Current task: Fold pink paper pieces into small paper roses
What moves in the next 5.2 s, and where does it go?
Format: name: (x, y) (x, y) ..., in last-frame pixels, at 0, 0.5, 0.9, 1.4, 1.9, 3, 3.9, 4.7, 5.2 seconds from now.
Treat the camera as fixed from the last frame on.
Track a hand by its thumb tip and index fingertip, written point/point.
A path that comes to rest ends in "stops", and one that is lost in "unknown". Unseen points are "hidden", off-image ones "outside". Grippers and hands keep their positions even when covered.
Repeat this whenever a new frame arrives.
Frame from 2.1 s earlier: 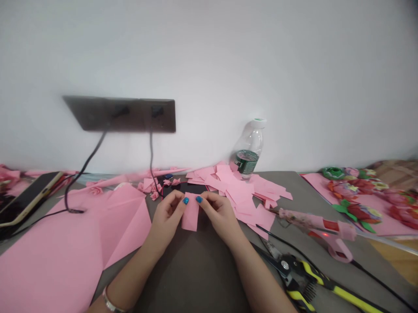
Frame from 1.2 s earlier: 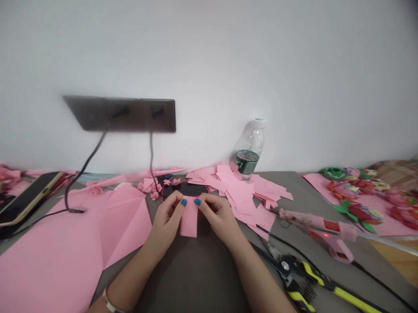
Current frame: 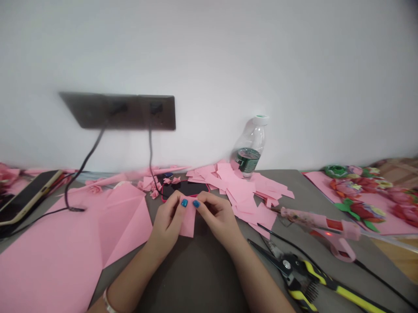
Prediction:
small folded pink paper piece: (188, 217) (187, 218) (187, 219) (194, 210) (194, 208) (202, 208) (199, 201) (201, 197) (196, 201)
left hand: (185, 199)/(186, 211) (183, 199)/(185, 212) (182, 196)/(176, 214) (195, 201)/(199, 209) (193, 199)/(186, 221) (192, 205)/(181, 222) (191, 198)/(183, 218) (189, 197)/(190, 206) (194, 199)/(197, 202)
right hand: (195, 200)/(197, 212) (195, 200)/(196, 212) (194, 200)/(197, 212) (200, 194)/(203, 206) (201, 193)/(204, 205) (207, 189)/(210, 199) (197, 201)/(203, 194) (205, 189)/(206, 198) (203, 190)/(203, 199)

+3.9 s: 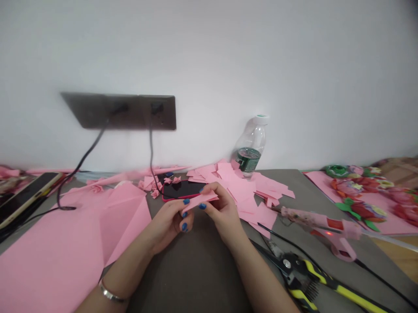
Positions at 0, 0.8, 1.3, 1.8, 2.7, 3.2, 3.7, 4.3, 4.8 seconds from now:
small folded pink paper piece: (199, 201) (201, 197) (197, 201) (199, 196) (197, 197) (191, 202) (199, 199) (196, 202) (193, 210)
left hand: (192, 198)/(184, 218) (190, 197)/(191, 206) (195, 199)/(197, 202) (194, 201)/(200, 197) (191, 196)/(193, 190) (190, 198)/(192, 194) (184, 204)/(198, 199) (197, 202)/(196, 210) (189, 196)/(187, 203)
right hand: (197, 201)/(203, 194) (206, 188)/(207, 197) (204, 189)/(204, 199) (196, 194)/(205, 201) (199, 196)/(202, 200) (197, 196)/(198, 198) (215, 184)/(208, 179) (199, 194)/(202, 197) (195, 197)/(199, 205)

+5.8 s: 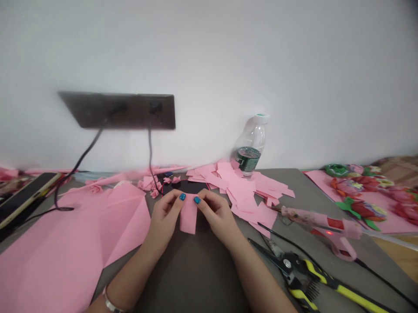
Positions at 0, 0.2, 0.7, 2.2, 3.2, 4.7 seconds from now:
small folded pink paper piece: (189, 214) (188, 217) (190, 214) (194, 209) (199, 202) (185, 199)
left hand: (185, 195)/(188, 203) (183, 195)/(183, 207) (185, 196)/(178, 211) (195, 201)/(183, 222) (196, 202)/(183, 220) (183, 196)/(177, 214)
right hand: (196, 197)/(200, 210) (194, 200)/(198, 212) (197, 195)/(203, 209) (200, 193)/(205, 206) (207, 188)/(210, 202) (191, 205)/(202, 217)

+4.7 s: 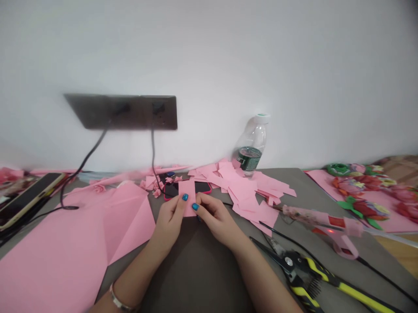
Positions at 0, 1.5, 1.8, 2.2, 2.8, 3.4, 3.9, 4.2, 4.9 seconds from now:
small folded pink paper piece: (187, 198) (190, 218) (197, 206) (202, 201) (191, 189) (191, 186) (191, 185) (192, 185) (193, 191)
left hand: (186, 195)/(180, 213) (188, 195)/(188, 204) (196, 198)/(196, 209) (194, 196)/(190, 214) (186, 191)/(186, 204) (196, 196)/(195, 198) (195, 195)/(196, 197) (197, 197)/(197, 200) (199, 203)/(196, 209)
right hand: (193, 204)/(204, 215) (193, 200)/(203, 211) (203, 189)/(209, 200) (210, 184)/(216, 197) (194, 190)/(199, 199) (196, 188)/(199, 199) (196, 189)/(197, 198) (196, 189)/(198, 199) (195, 191)/(202, 200)

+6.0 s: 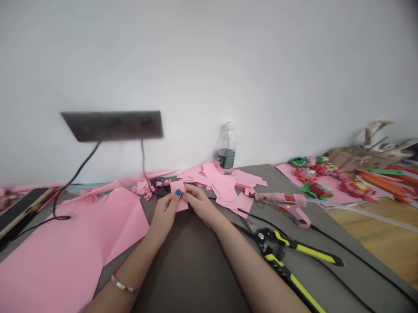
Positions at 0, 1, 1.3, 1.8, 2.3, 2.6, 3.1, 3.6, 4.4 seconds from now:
small folded pink paper piece: (179, 196) (182, 190) (184, 190) (186, 187) (189, 187) (184, 198) (175, 192) (171, 188) (185, 190)
left hand: (182, 190)/(183, 203) (182, 191)/(184, 200) (183, 193)/(177, 205) (184, 195)/(178, 206) (178, 190)/(178, 207) (182, 193)/(179, 200) (171, 186)/(170, 196) (167, 182)/(167, 192) (180, 189)/(180, 188)
right hand: (178, 192)/(180, 199) (184, 190)/(187, 191) (185, 189)/(185, 189) (188, 186)/(188, 187) (189, 187)/(192, 190) (184, 195)/(184, 195) (177, 192)/(179, 198) (182, 192)/(186, 196) (194, 178)/(195, 185)

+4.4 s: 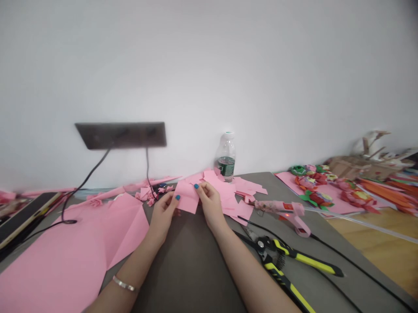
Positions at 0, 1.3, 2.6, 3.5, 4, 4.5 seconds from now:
small folded pink paper piece: (187, 197) (184, 191) (204, 203) (177, 185) (159, 184) (188, 187)
yellow and black shears: (270, 251) (270, 251) (270, 251) (221, 223) (201, 212) (198, 209)
left hand: (182, 196)/(183, 195) (177, 195)/(174, 193) (191, 211)/(198, 210) (174, 194)/(175, 193) (155, 189)/(158, 189) (178, 198)/(181, 195)
right hand: (195, 185)/(197, 191) (193, 189)/(195, 191) (207, 209)/(209, 198) unknown

